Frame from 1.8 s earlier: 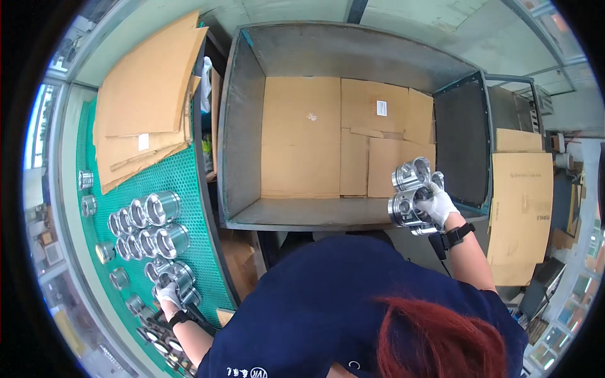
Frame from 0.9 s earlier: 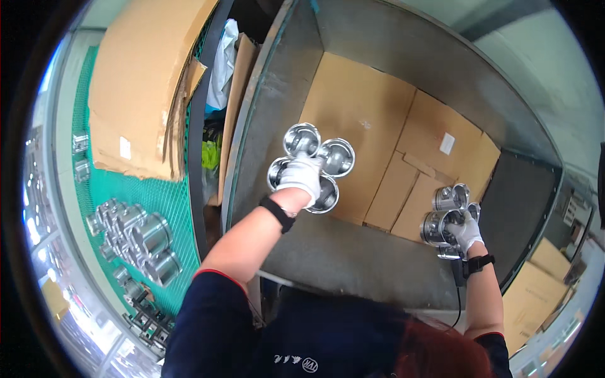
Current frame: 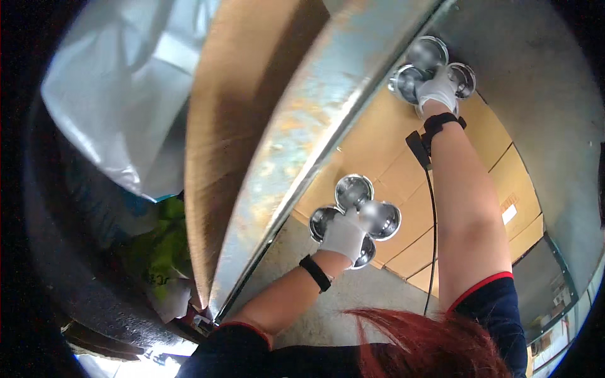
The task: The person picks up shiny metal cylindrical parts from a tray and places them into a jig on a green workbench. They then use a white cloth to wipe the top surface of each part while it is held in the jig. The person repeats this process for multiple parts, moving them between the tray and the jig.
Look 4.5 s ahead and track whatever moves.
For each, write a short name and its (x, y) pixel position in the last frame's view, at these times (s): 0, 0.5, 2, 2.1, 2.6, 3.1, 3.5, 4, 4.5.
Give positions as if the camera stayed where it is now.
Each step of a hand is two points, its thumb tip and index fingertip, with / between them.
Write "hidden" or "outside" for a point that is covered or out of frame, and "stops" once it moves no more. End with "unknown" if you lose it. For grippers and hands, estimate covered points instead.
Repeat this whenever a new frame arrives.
bunch of four metal pistons: (431, 77) (418, 101) stops
bunch of four metal pistons: (354, 220) (358, 175) (371, 163) stops
bunch of four metal pistons: (128, 278) (128, 278) (128, 278) (128, 278) (128, 278) (128, 278) (128, 278) (139, 288) (171, 364)
bunch of four metal pistons: (93, 235) (93, 235) (93, 235) (93, 235) (93, 235) (93, 235) (97, 244) (109, 227) (115, 224)
left hand: (361, 229)/(362, 228) (368, 173)/(366, 164) (328, 245)/(342, 224) (326, 247)/(338, 226) (306, 275)/(311, 254) (228, 361)/(205, 353) (100, 259)/(89, 246) (107, 240)/(98, 225) (118, 238)/(104, 218)
right hand: (425, 85)/(440, 65) (453, 258)/(467, 246) (481, 257)/(478, 255) (477, 254)/(474, 254) (433, 298)/(435, 292) (456, 312)/(462, 301) outside (139, 296)/(136, 280) (183, 375)/(167, 355)

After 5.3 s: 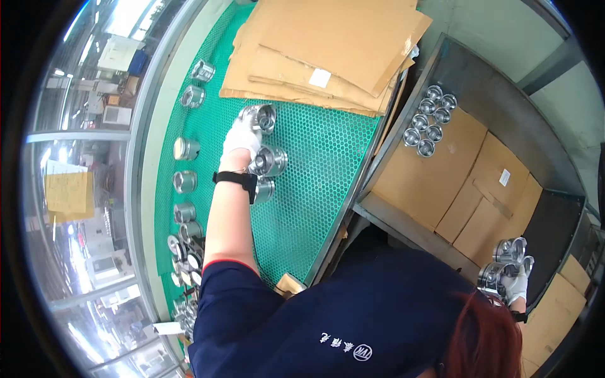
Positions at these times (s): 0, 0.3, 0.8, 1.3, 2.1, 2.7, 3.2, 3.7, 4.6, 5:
bunch of four metal pistons: (506, 267) (489, 261) (489, 263) (485, 267) (504, 261) (494, 222) (465, 207) (465, 166) (455, 157) (421, 198)
bunch of four metal pistons: (259, 154) (258, 154) (252, 164) (253, 164) (314, 220) (417, 176) (403, 170) (406, 166) stops
left hand: (257, 135)/(251, 123) (250, 119)/(250, 116) (247, 152)/(243, 142) (267, 164)/(245, 156) (311, 229)/(301, 204) (419, 185)/(416, 175) (404, 178)/(405, 170) (399, 166)/(403, 146) (356, 216)/(346, 192) (364, 225)/(363, 212)
right hand: (505, 276)/(513, 261) (487, 276)/(492, 264) (483, 277)/(491, 263) (481, 280)/(490, 265) (495, 269)/(502, 256) (490, 242)/(496, 229) (464, 231)/(467, 219) (463, 183)/(466, 171) (458, 166)/(462, 160) (419, 210)/(422, 203)

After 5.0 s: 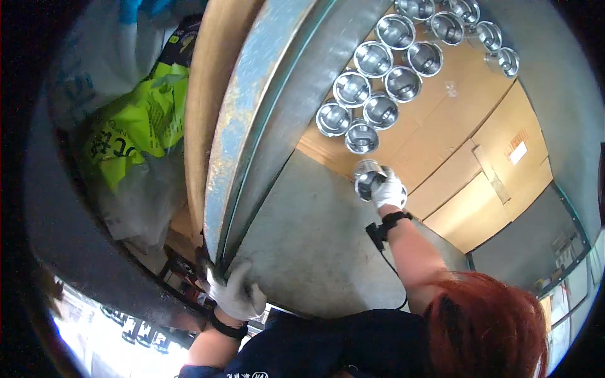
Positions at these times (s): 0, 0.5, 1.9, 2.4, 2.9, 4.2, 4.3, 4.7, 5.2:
bunch of four metal pistons: (376, 181) (328, 158) (330, 153) (321, 167) (321, 167) hidden hidden hidden hidden
shiny metal piston: hidden hidden hidden hidden hidden (198, 363) outside (180, 369) (169, 356)
left hand: (251, 285)/(246, 264) (254, 294)/(255, 274) (253, 287)/(253, 267) (264, 316)/(252, 304) unknown
right hand: (376, 181)/(382, 168) (328, 156)/(333, 139) (345, 165)/(361, 156) (481, 236)/(482, 225) (426, 269)/(432, 249) (198, 374)/(184, 363) (208, 374)/(177, 363) (190, 358)/(162, 353) (196, 352)/(177, 330)

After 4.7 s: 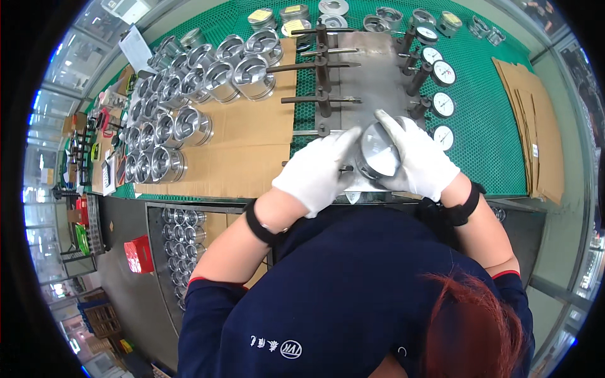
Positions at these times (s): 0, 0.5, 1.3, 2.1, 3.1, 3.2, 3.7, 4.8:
shiny metal piston: (376, 151) (393, 133) (393, 127) (513, 131) (442, 64) stops
shiny metal piston: (254, 77) (254, 77) (254, 77) (251, 79) (237, 183) (238, 186) (360, 172) (387, 131)
left hand: (354, 180)/(354, 131) (388, 161)/(386, 106) (384, 154)/(380, 102) (247, 76)/(241, 49) (226, 174)/(228, 149) (226, 177)/(227, 149) (369, 169)/(351, 124) (382, 155)/(382, 102)
right hand: (380, 173)/(381, 111) (394, 183)/(401, 151) (394, 180)/(405, 145) (512, 153)/(509, 141) (458, 85)/(450, 85) (466, 86)/(459, 85) (393, 209)/(378, 130) (392, 180)/(403, 148)

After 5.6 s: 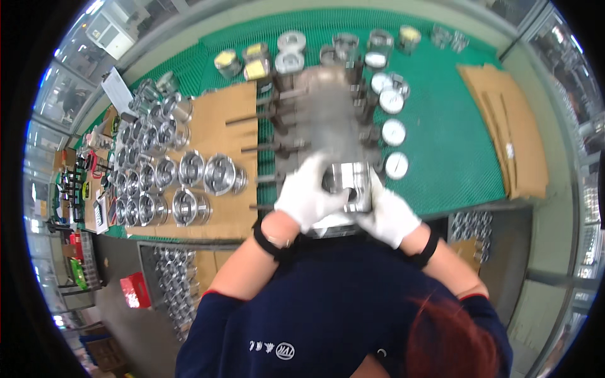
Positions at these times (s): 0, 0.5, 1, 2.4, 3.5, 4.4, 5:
shiny metal piston: (347, 187) (448, 109) (417, 95) stops
shiny metal piston: (190, 206) (192, 211) (197, 228) (341, 167) (460, 127) (440, 91) (432, 100)
shiny metal piston: (223, 175) (223, 175) (223, 175) (223, 175) (228, 174) (215, 218) (333, 192)
left hand: (342, 189)/(333, 156) (203, 195)/(176, 177) (196, 215)/(189, 222) (341, 193)/(332, 143) (238, 172)/(222, 154) (200, 207)/(213, 209) (302, 215)/(294, 195)
right hand: (363, 206)/(369, 167) (452, 121)/(449, 115) (428, 96)/(420, 103) (352, 217)/(361, 180) (466, 142)/(458, 131) (421, 107)/(418, 102) (339, 219)/(329, 161)

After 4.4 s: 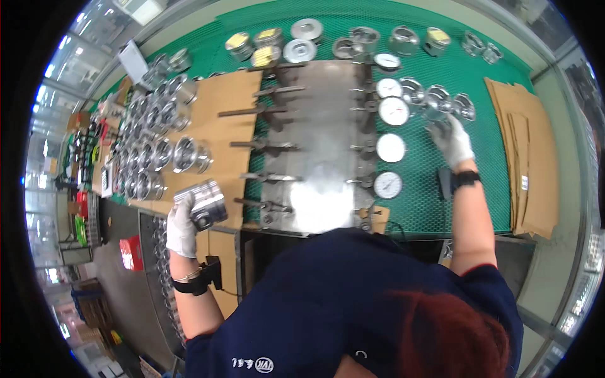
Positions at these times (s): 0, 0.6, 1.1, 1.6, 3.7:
shiny metal piston: (461, 109) (449, 121) stops
shiny metal piston: (201, 204) (313, 204) (331, 183) (330, 175) hidden
shiny metal piston: (191, 155) (191, 155) (191, 155) (191, 155) (198, 201)
left hand: (188, 192)/(201, 194) (282, 218)/(279, 196) (329, 210)/(321, 157) (328, 200)/(321, 147) (188, 192)/(205, 181)
right hand: (438, 121)/(437, 115) (319, 229)/(316, 169) (334, 231)/(354, 194) (336, 221)/(357, 183) (368, 133)/(355, 110)

